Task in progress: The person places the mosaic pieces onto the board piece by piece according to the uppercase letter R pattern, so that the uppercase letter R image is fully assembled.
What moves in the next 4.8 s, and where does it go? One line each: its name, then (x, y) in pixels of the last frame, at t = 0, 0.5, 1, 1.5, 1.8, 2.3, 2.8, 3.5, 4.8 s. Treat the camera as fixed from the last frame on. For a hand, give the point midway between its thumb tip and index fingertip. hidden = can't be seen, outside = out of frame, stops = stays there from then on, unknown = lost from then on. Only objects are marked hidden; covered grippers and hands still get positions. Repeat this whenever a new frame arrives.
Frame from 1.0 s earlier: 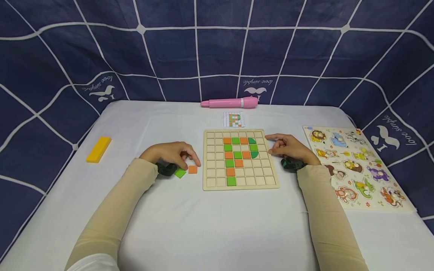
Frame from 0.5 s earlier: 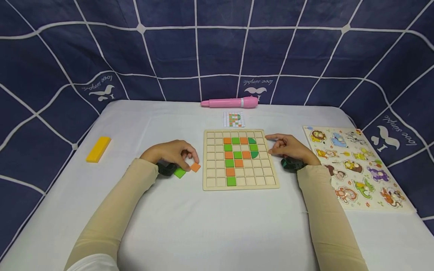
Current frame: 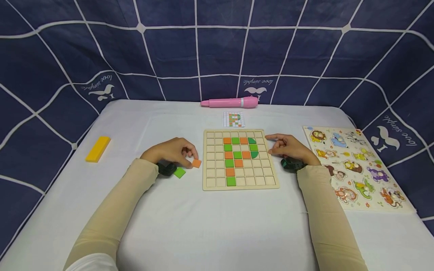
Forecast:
orange square mosaic tile: (197, 163) (204, 150) (227, 154) (247, 167) (255, 175) (260, 180) stops
left hand: (189, 165) (198, 152) (222, 157) (243, 169) (250, 177) (255, 182) (258, 184) (234, 176) (176, 166)

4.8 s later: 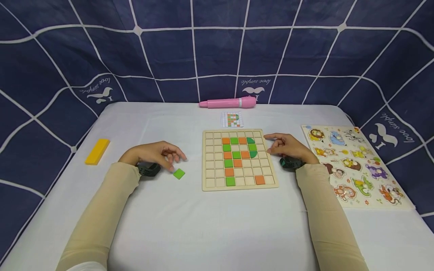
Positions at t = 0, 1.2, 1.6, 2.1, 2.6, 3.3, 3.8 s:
green square mosaic tile: (179, 174) (182, 169) (186, 162) (205, 153) (227, 159) (245, 169) hidden
left hand: (175, 167) (175, 172) (178, 165) (200, 157) (222, 163) (241, 173) unknown

